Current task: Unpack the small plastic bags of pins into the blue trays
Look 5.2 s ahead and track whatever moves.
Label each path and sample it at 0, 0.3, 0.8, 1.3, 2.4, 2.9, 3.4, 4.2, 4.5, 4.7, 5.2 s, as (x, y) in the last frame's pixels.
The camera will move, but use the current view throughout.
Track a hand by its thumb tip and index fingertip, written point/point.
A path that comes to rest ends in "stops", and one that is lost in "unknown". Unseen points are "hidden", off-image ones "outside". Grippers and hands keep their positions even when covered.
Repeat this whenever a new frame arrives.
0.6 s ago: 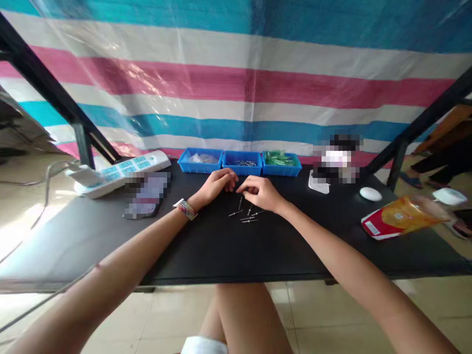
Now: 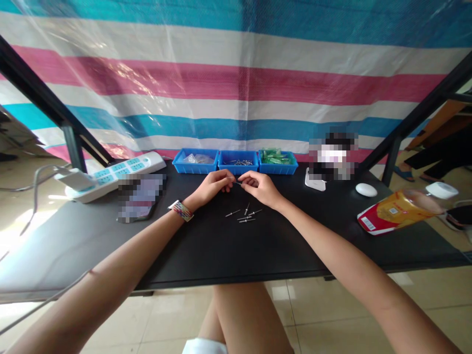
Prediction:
metal pin: (232, 213) (232, 213) (232, 213) (232, 213) (232, 213) (236, 197) (239, 182) (239, 178) stops
right hand: (241, 186)/(239, 183) (241, 182)/(241, 179) (241, 178)/(245, 180) (242, 180)/(246, 179) (239, 196)/(237, 196) (228, 211)/(228, 216) (240, 183)/(244, 183) (242, 178)/(246, 182) (242, 178)/(246, 181) (242, 182)/(247, 181) (246, 179)/(250, 179)

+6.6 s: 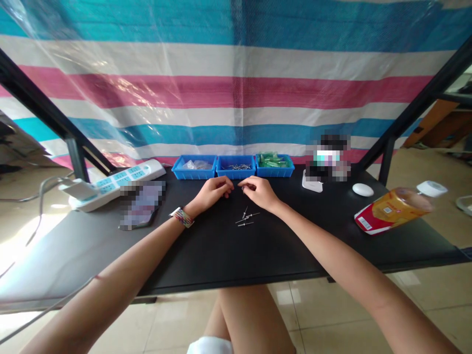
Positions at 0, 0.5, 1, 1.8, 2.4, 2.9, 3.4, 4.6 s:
metal pin: (253, 214) (253, 214) (253, 214) (253, 214) (253, 214) (248, 217) (242, 208) (239, 184)
right hand: (244, 188)/(238, 189) (238, 186)/(239, 187) (240, 187)/(242, 185) (241, 186)/(246, 185) (247, 177)/(243, 168) (248, 215)/(243, 219) (245, 209)/(238, 210) (242, 186)/(245, 186)

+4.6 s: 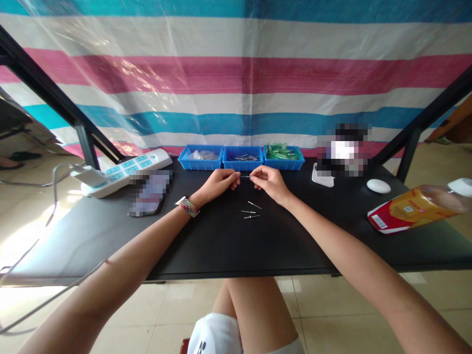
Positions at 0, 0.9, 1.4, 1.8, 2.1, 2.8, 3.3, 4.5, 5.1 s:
metal pin: (254, 205) (254, 205) (254, 205) (254, 205) (254, 205) (254, 205) (252, 193) (246, 176) (245, 174)
left hand: (243, 174)/(238, 186) (242, 173)/(239, 185) (243, 177)/(239, 183) (244, 175)/(240, 185) (243, 174)/(239, 185) (250, 202)/(253, 200) (249, 197)/(251, 197) (246, 178)/(240, 178) (243, 172)/(238, 183)
right hand: (248, 179)/(252, 178) (249, 177)/(252, 179) (249, 176)/(253, 177) (249, 179)/(254, 178) (250, 180)/(254, 179) (257, 173)/(254, 173) (257, 176)/(253, 175) (246, 176)/(249, 178) (247, 175)/(252, 175)

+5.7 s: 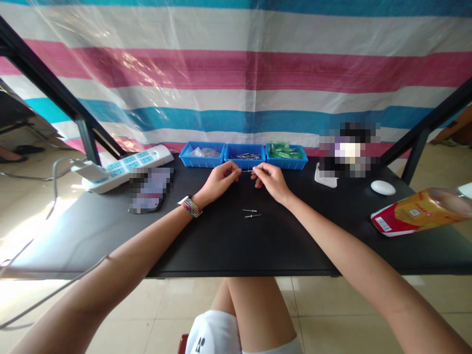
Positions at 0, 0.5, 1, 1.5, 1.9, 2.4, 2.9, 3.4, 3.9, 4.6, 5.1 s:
metal pin: (247, 170) (246, 172) (265, 159) hidden hidden hidden hidden hidden hidden hidden hidden
metal pin: (250, 210) (250, 210) (250, 210) (250, 210) (251, 213) (250, 193) (246, 177) stops
left hand: (243, 170)/(238, 177) (242, 169)/(237, 181) (253, 204)/(253, 200) (254, 208)/(253, 202) (256, 211)/(257, 205) (255, 193)/(254, 194) (247, 175)/(245, 176) (246, 172)/(241, 177) (245, 177)/(241, 177) (242, 171)/(238, 180) (245, 176)/(241, 171)
right hand: (252, 168)/(254, 175) (250, 172)/(254, 173) (269, 159)/(265, 160) (262, 167)/(257, 168) (262, 167)/(257, 169) (260, 170)/(256, 172) (248, 183)/(249, 181) (249, 177)/(251, 178) (252, 169)/(255, 177) (247, 181)/(251, 177) (251, 172)/(253, 178)

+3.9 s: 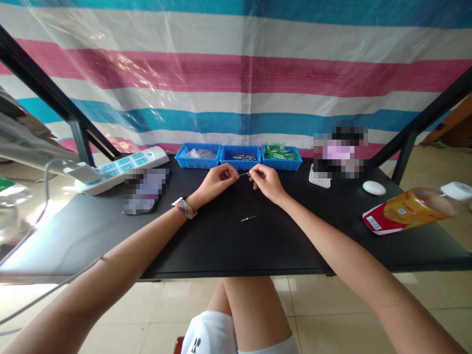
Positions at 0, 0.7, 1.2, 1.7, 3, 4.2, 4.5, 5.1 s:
metal pin: (249, 218) (249, 218) (249, 218) (249, 218) (247, 193) (242, 174) stops
left hand: (241, 178)/(237, 178) (238, 172)/(234, 181) (241, 178)/(236, 172) (242, 175)/(237, 179) (252, 195)/(251, 195) (240, 175)/(236, 181) (240, 172)/(238, 184) (240, 176)/(237, 180)
right hand: (248, 170)/(251, 178) (242, 182)/(247, 178) (246, 173)/(248, 179) (245, 177)/(249, 177) (261, 169)/(254, 170) (247, 171)/(249, 176) stops

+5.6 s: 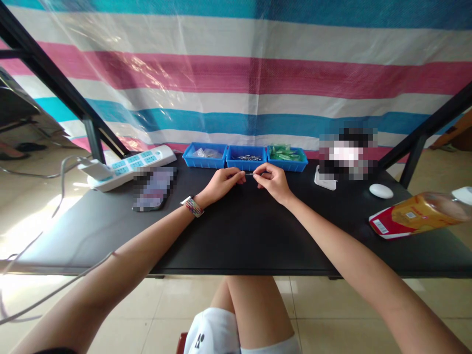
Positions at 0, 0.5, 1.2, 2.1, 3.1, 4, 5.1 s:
blue plastic tray: (205, 156) (205, 156) (207, 155) (265, 189) (260, 186) (255, 168) (205, 159)
bunch of small plastic bags of pins: (206, 153) (206, 153) hidden (260, 195) (262, 207) (257, 214) (257, 214)
left hand: (247, 174)/(244, 184) (227, 165)/(231, 157) (215, 157)/(219, 153) (253, 166)/(252, 175) (267, 220)/(256, 194) (245, 190)/(258, 187) (210, 169)/(218, 161)
right hand: (252, 176)/(255, 176) (261, 167)/(259, 159) (256, 174)/(252, 167) (261, 177)/(252, 174) (255, 186)/(242, 173) (261, 147)/(249, 157) (256, 172)/(251, 171)

